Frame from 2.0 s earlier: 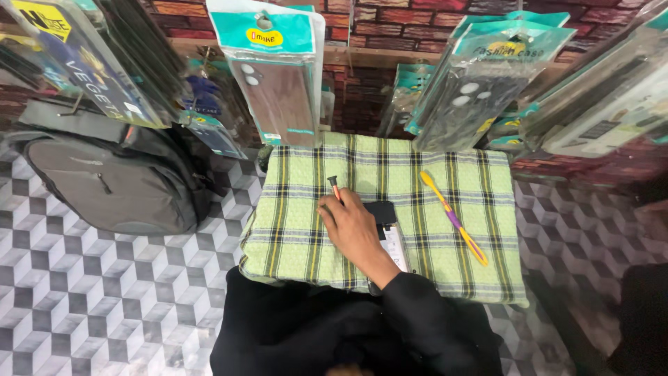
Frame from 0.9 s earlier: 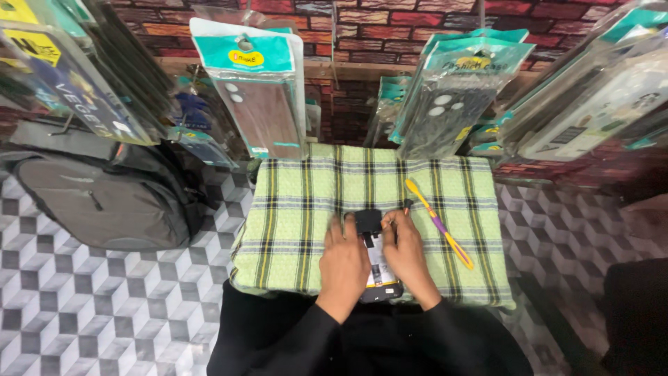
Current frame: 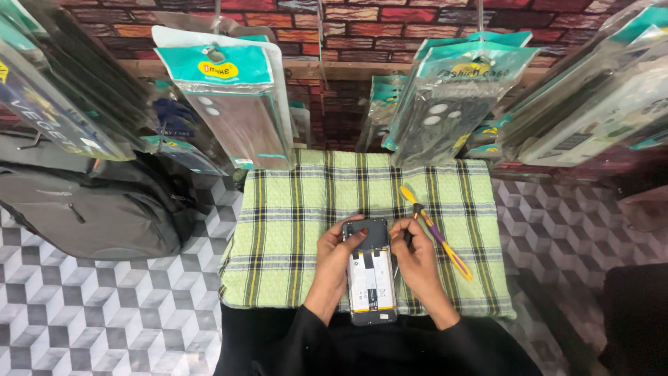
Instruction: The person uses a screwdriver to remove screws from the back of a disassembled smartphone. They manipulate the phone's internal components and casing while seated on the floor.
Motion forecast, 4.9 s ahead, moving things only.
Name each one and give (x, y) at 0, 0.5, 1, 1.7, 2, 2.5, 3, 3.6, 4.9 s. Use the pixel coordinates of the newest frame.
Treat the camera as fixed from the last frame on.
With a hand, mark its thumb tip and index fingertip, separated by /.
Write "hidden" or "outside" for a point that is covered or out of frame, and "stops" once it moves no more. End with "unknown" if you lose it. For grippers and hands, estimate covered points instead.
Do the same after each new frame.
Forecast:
opened smartphone with exposed battery: (371, 272) (376, 276) (379, 278) (384, 280) (382, 281) (385, 287) (386, 287) (390, 289) (393, 290)
small black and orange screwdriver: (412, 222) (414, 225) (413, 222) (416, 221) (417, 224) (411, 229) (416, 227) (414, 233) (423, 237)
left hand: (363, 234)/(363, 217) (372, 242)/(374, 223) (376, 242)/(378, 225) (381, 243)/(382, 226) (379, 242)/(379, 226) (382, 247)/(382, 231) (381, 247)/(380, 232) (385, 250)/(384, 234) (389, 250)/(388, 236)

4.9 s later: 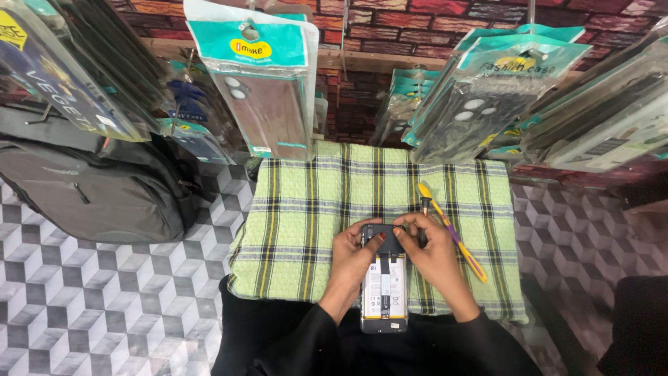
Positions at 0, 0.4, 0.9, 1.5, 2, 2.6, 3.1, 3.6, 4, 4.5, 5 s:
small black and orange screwdriver: (423, 225) (421, 221) (426, 214) (423, 217) (408, 220) (412, 221) (417, 224) (423, 231) (416, 221) stops
right hand: (397, 234)/(397, 223) (415, 227)/(409, 198) (412, 222)/(448, 200) (409, 224)/(441, 204) (409, 228)/(423, 201) (407, 229)/(430, 206) (410, 232)/(434, 215) (407, 232)/(443, 219) (413, 229)/(436, 207) (407, 233)/(441, 220) (419, 230)/(437, 211)

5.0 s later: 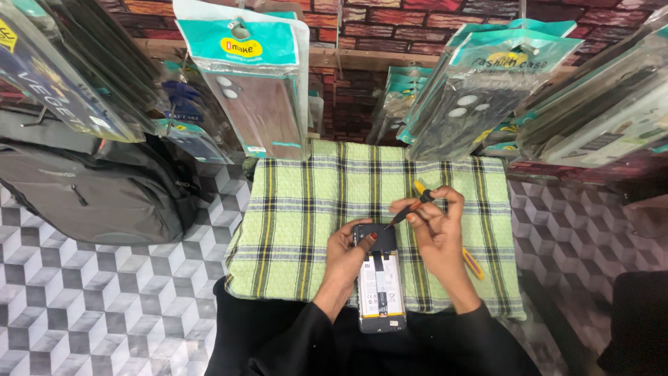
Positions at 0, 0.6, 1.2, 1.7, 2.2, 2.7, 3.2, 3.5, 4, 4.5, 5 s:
small black and orange screwdriver: (408, 210) (402, 223) (406, 215) (405, 212) (406, 211) (425, 213) (429, 220) (418, 222) stops
left hand: (375, 236)/(374, 221) (377, 237)/(377, 223) (376, 239)/(375, 224) (376, 237)/(376, 224) (375, 237)/(376, 223) (375, 239)/(378, 221) (362, 226)/(374, 218) (346, 219)/(371, 217) (374, 241)/(370, 222) stops
right hand: (409, 216)/(428, 196) (406, 234)/(413, 219) (395, 220)/(420, 205) (400, 217)/(421, 200) (400, 218)/(425, 194) (416, 215)/(453, 199) (422, 209)/(419, 200) (410, 216)/(417, 190) (414, 218)/(447, 208) (409, 219)/(441, 211) (408, 218)/(440, 209)

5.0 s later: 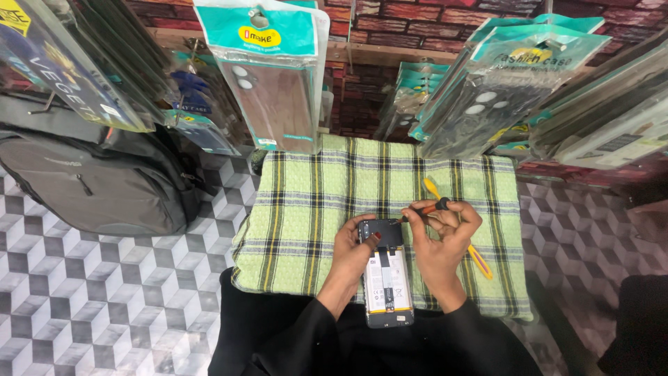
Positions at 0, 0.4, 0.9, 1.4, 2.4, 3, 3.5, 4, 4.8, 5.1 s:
opened smartphone with exposed battery: (386, 274) (386, 265) (382, 255) (397, 240) (381, 226) (384, 236) (380, 237) (380, 238) (377, 237) (384, 244)
small black and orange screwdriver: (424, 211) (452, 213) (436, 233) (422, 250) (399, 253) (399, 273) (394, 278) (404, 267) (419, 250) (456, 228)
left hand: (379, 236)/(375, 218) (380, 233)/(377, 209) (372, 221)/(371, 201) (382, 236)/(378, 214) (376, 218)/(375, 198) (386, 229)/(373, 201) (382, 230)/(365, 202) (380, 229)/(364, 201) (354, 221)/(361, 214) (362, 222)/(374, 218)
right hand: (412, 211)/(446, 202) (443, 217)/(466, 201) (393, 267)/(393, 260) (404, 256)/(412, 241) (378, 265)/(389, 225) (389, 272)/(385, 235) (390, 275)/(382, 239) (393, 272)/(380, 241) (417, 252)/(409, 228) (441, 235)/(483, 215)

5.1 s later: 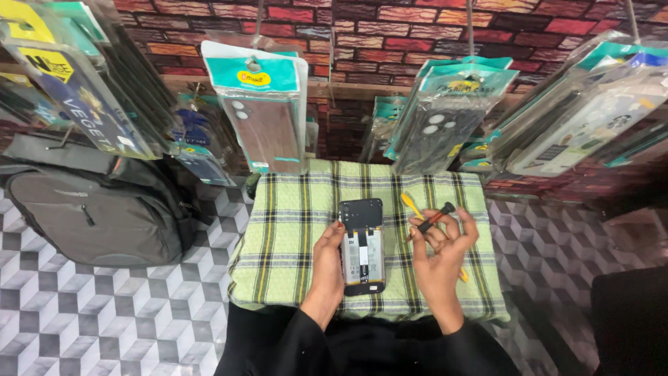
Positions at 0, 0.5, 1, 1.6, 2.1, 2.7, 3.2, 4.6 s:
opened smartphone with exposed battery: (362, 248) (374, 251) (383, 253) (370, 252) (362, 251) (368, 263) (372, 272) (372, 260)
small black and orange screwdriver: (430, 222) (432, 226) (428, 230) (406, 237) (396, 256) (408, 284) (402, 289) (405, 293)
left hand: (339, 226)/(351, 222) (376, 229)/(371, 222) (385, 230)/(375, 217) (366, 239)/(361, 214) (355, 232)/(341, 204) (366, 237)/(350, 202) (382, 250)/(370, 214) (380, 282)/(364, 231)
right hand: (416, 231)/(454, 207) (414, 230)/(460, 220) (417, 228)/(454, 225) (407, 241)/(396, 221) (380, 259)/(392, 246) (383, 271)/(395, 272) (379, 269)/(390, 268) (381, 279)/(400, 281)

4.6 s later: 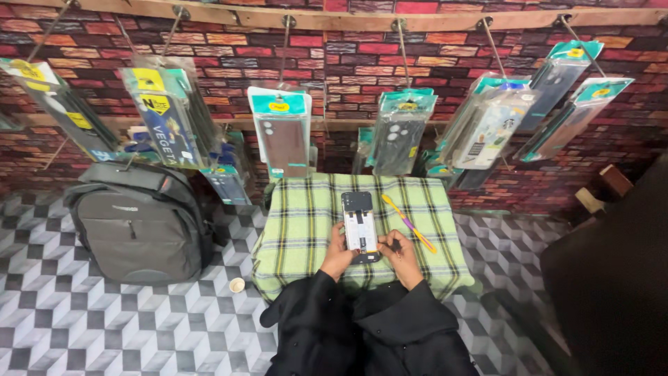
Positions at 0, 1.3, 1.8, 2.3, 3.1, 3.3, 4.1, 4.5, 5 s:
opened smartphone with exposed battery: (360, 227) (348, 240) stops
small black and orange screwdriver: (387, 244) (386, 253) (381, 255) stops
left hand: (367, 243)/(352, 204) (354, 250)/(347, 223) (354, 254)/(344, 226) (355, 253)/(346, 223) (356, 254)/(346, 223) (355, 254)/(345, 224) (353, 255)/(344, 226) (352, 255)/(347, 227) (355, 259)/(346, 230)
right hand: (368, 236)/(382, 235) (380, 257)/(396, 233) (376, 261)/(392, 235) (374, 264)/(384, 236) (378, 263)/(390, 235) (377, 264)/(389, 236) (375, 263)/(385, 248) (369, 270)/(379, 254) (372, 266)/(390, 250)

